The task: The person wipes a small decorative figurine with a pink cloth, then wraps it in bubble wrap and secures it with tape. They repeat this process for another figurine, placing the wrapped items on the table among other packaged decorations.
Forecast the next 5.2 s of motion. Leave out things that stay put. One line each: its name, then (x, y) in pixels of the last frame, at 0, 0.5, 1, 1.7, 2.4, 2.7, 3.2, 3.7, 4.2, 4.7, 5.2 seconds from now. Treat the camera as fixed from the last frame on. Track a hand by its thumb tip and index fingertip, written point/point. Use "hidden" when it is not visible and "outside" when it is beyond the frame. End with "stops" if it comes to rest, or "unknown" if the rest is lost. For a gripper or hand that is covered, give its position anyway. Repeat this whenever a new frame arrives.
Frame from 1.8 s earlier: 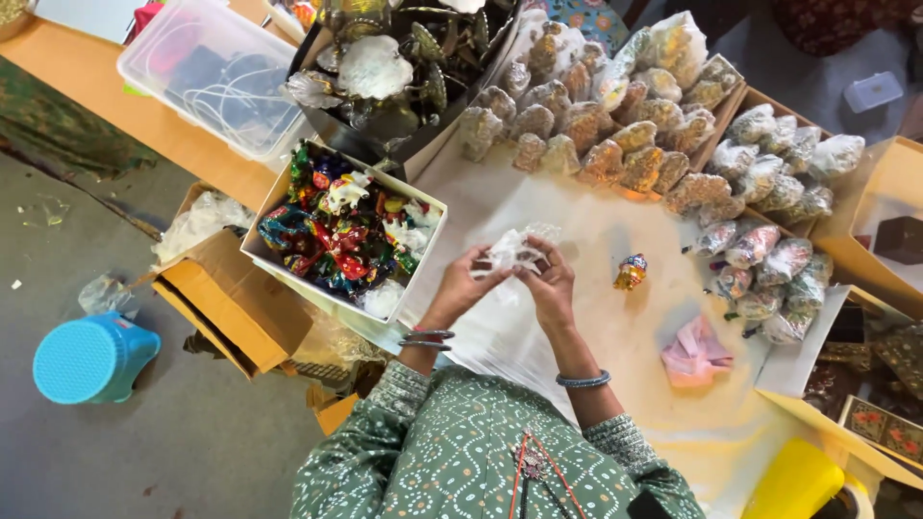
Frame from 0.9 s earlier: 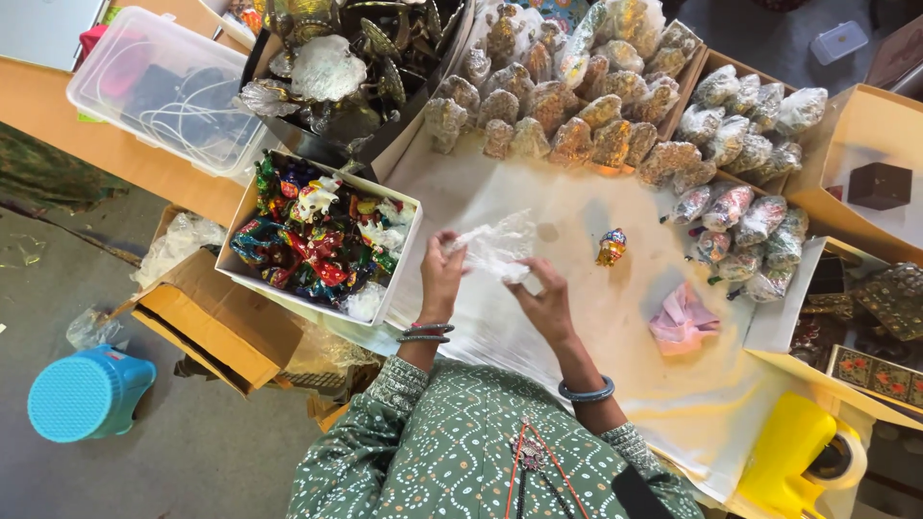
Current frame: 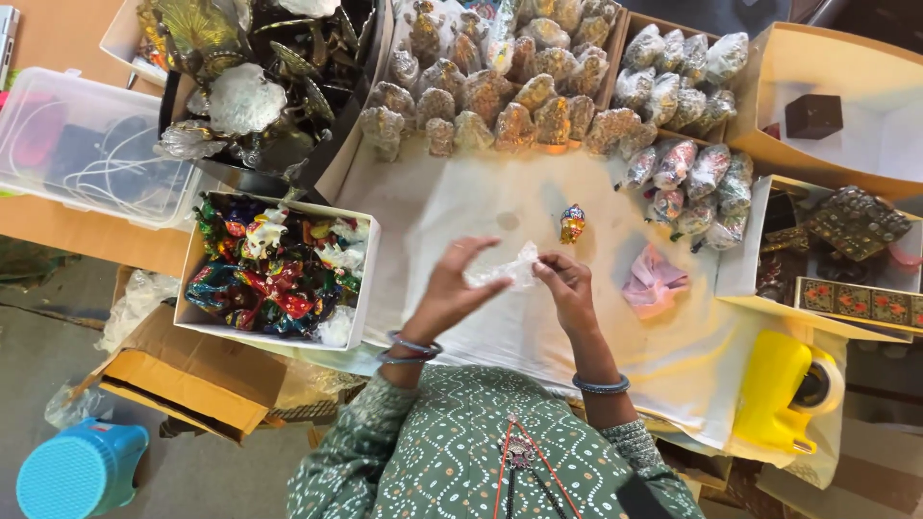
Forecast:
clear bubble wrap sheet: (509, 270) (517, 264) (519, 260) (498, 268) (507, 279) (526, 275) (527, 268) (546, 259) (564, 213) (554, 220) (565, 221)
left hand: (500, 270)/(490, 235) (479, 243)/(479, 248) (506, 251)/(505, 254) (487, 241)/(489, 246) (489, 241)/(490, 249) (496, 262)/(491, 244) (486, 242)/(486, 242) (499, 221)/(497, 225) (523, 178)/(518, 180) (518, 188)/(513, 193) (587, 220)/(566, 187)
right hand: (539, 266)/(536, 262) (564, 268)/(564, 268) (517, 274)/(533, 239) (531, 255)/(526, 243) (551, 255)/(541, 253) (565, 252)/(564, 251) (582, 257)/(583, 257) (593, 260)/(591, 262) (616, 201)/(612, 206) (597, 210)/(598, 215) (597, 213)/(599, 216)

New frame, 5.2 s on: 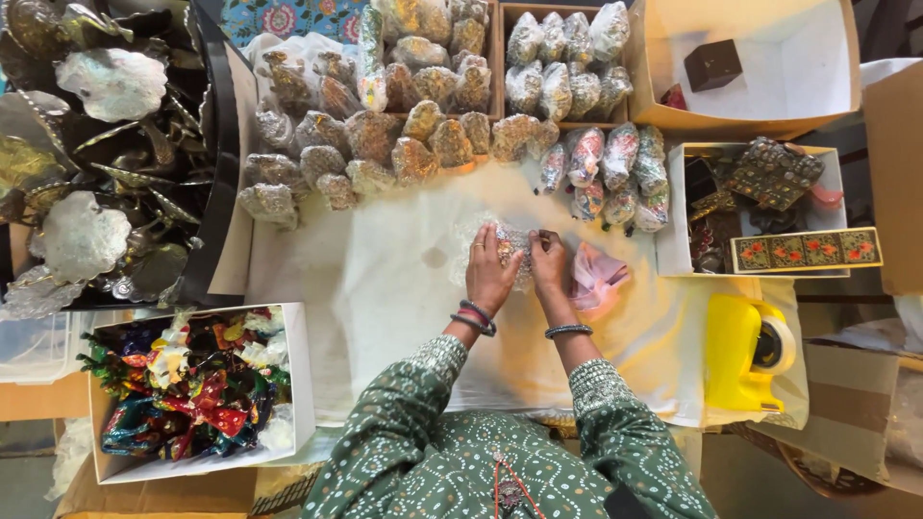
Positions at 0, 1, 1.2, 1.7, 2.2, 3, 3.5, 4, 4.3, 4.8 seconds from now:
clear bubble wrap sheet: (502, 251) (498, 255) (496, 254) (494, 289) (504, 326) (517, 338) (519, 344) (512, 356) (505, 347) (502, 350)
small colorful painted figurine: (506, 249) (498, 257) (496, 256) (495, 290) (518, 325) (511, 344) (515, 344) (510, 357) (503, 348) (501, 357)
left hand: (520, 252)/(491, 223) (507, 265)/(491, 229) (500, 264)/(490, 231) (500, 296)/(502, 286) (465, 309)/(482, 305) (504, 350)/(506, 331) (516, 350)/(513, 332) (508, 342)/(512, 332) (508, 345)/(505, 329) (498, 338)/(501, 327)
right hand: (533, 231)/(537, 231) (498, 232)/(489, 225) (497, 231)/(489, 225) (508, 291)/(503, 271) (532, 324)/(518, 318) (553, 332)/(557, 316) (534, 343)/(539, 326) (538, 366)/(521, 358) (540, 356)/(528, 349) (518, 344)/(514, 325)

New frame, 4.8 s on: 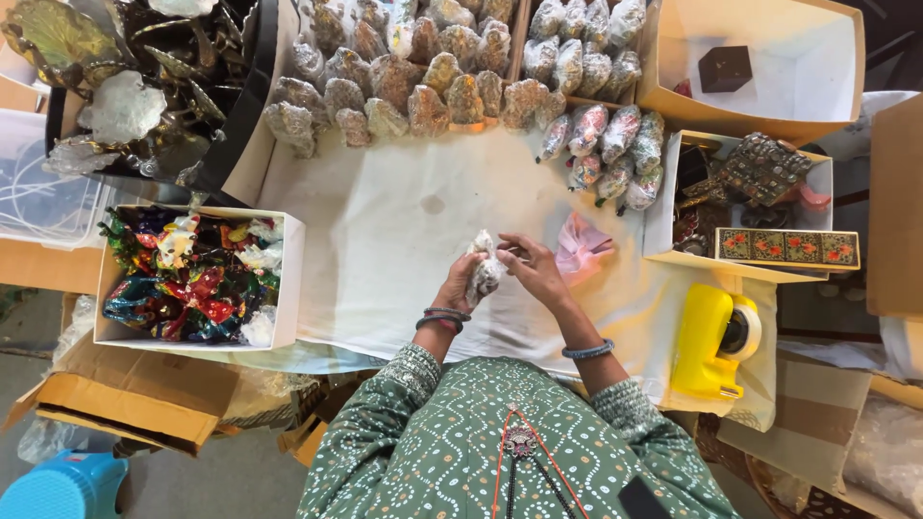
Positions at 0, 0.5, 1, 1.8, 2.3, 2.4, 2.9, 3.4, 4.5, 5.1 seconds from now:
left hand: (482, 253)/(487, 247) (480, 247)/(487, 249) (486, 249)/(496, 249) (486, 249)/(496, 251) (482, 244)/(483, 247) (483, 245)/(484, 250) (469, 240)/(485, 245) (481, 245)/(491, 247) (470, 239)/(490, 248) (468, 231)/(489, 238)
right hand: (501, 255)/(499, 239) (502, 272)/(494, 262) (500, 263)/(497, 250) (501, 257)/(499, 253) (499, 266)/(504, 255) (499, 264)/(506, 252) (487, 266)/(496, 248) (487, 260)/(496, 233) (493, 269)/(489, 246) (499, 265)/(499, 250)

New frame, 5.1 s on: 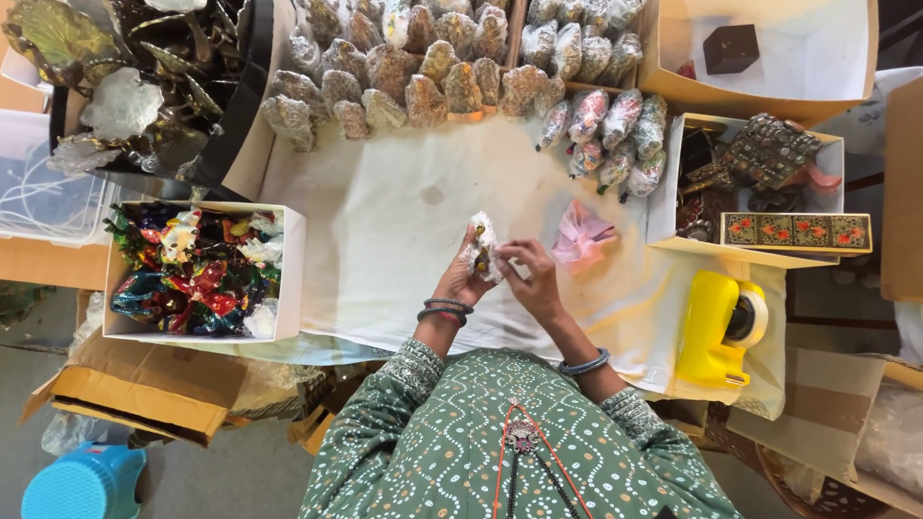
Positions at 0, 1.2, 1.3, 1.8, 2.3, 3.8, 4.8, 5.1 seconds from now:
left hand: (468, 226)/(490, 233) (476, 228)/(497, 237) (478, 230)/(495, 240) (483, 239)/(497, 246) stops
right hand: (500, 261)/(499, 246) (498, 256)/(500, 240) (501, 257)/(500, 240) (506, 254)/(495, 242) (503, 251)/(506, 246) (479, 265)/(480, 256) (478, 274)/(475, 265) (485, 273)/(483, 263)

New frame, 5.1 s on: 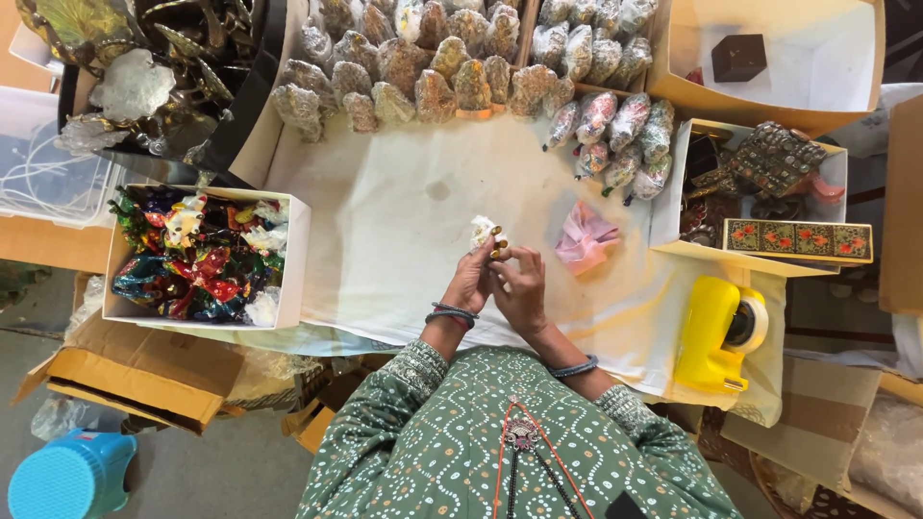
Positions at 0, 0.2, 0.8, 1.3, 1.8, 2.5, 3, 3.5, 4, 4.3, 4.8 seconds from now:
clear bubble wrap sheet: (485, 234) (483, 235) (478, 231) (482, 231) (497, 230) (502, 246) (504, 244) (500, 242) (509, 245) (512, 248) (520, 252)
small colorful painted figurine: (496, 242) (491, 244) (490, 240) (491, 237) (508, 236) (508, 249) (504, 249) (506, 248) (509, 247) (509, 250) (518, 250)
left hand: (488, 238)/(499, 241) (482, 231)/(493, 238) (483, 233)/(494, 237) (477, 220)/(489, 223) (495, 225)/(512, 237) (499, 251)/(506, 234) (500, 251)/(497, 240) (496, 249)/(495, 241) (501, 243)/(496, 240) (500, 247)/(500, 237) (504, 247)/(507, 239)
right hand: (493, 273)/(492, 263) (509, 262)/(518, 243) (492, 259)/(496, 246) (491, 265)/(509, 231) (509, 251)/(514, 236) (514, 258)/(512, 247) (515, 258)/(503, 243) (508, 260)/(499, 248) (521, 261)/(525, 233) (514, 263)/(510, 246) (525, 263)/(528, 233)

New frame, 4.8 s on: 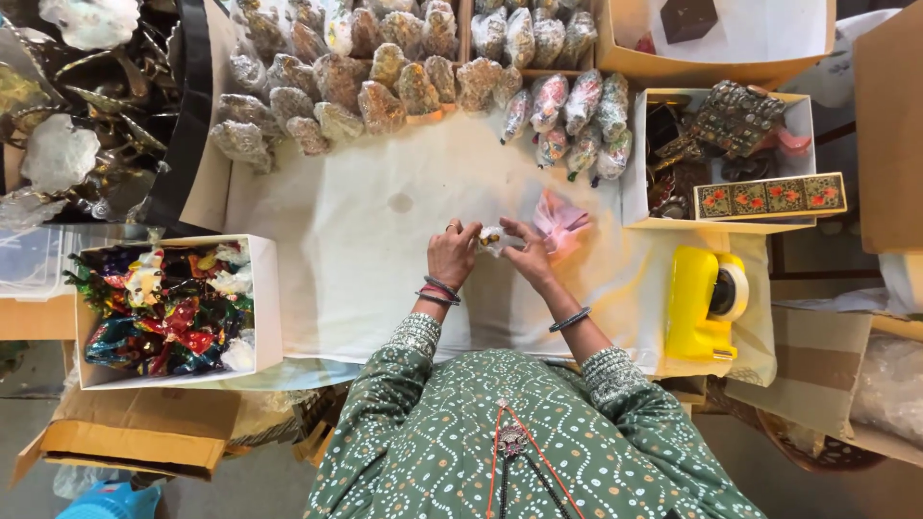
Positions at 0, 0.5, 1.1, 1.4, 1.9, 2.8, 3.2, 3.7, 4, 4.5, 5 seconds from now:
clear bubble wrap sheet: (495, 239) (490, 238) (488, 232) (490, 228) (474, 230) (478, 236) (478, 242) (483, 248) (483, 250) stops
small colorful painted figurine: (492, 238) (490, 237) (490, 235) (491, 231) (470, 227) (474, 233) (475, 235) (474, 243) stops
left hand: (477, 237)/(479, 229) (475, 236)/(477, 227) (477, 235)/(479, 226) (479, 233)/(478, 222) (460, 234)/(456, 224) (472, 238)/(469, 230) (471, 250)/(474, 220) (481, 245)/(477, 233) (485, 251)/(482, 238) stops
right hand: (501, 249)/(500, 218) (497, 253)/(500, 243) (496, 237)/(500, 234) (495, 238)/(498, 231) (484, 238)/(495, 204) (490, 229)/(493, 226) (484, 236)/(486, 230) (495, 249)/(496, 232) (490, 254)/(489, 236) (499, 253)/(496, 237) (489, 251)/(491, 238)

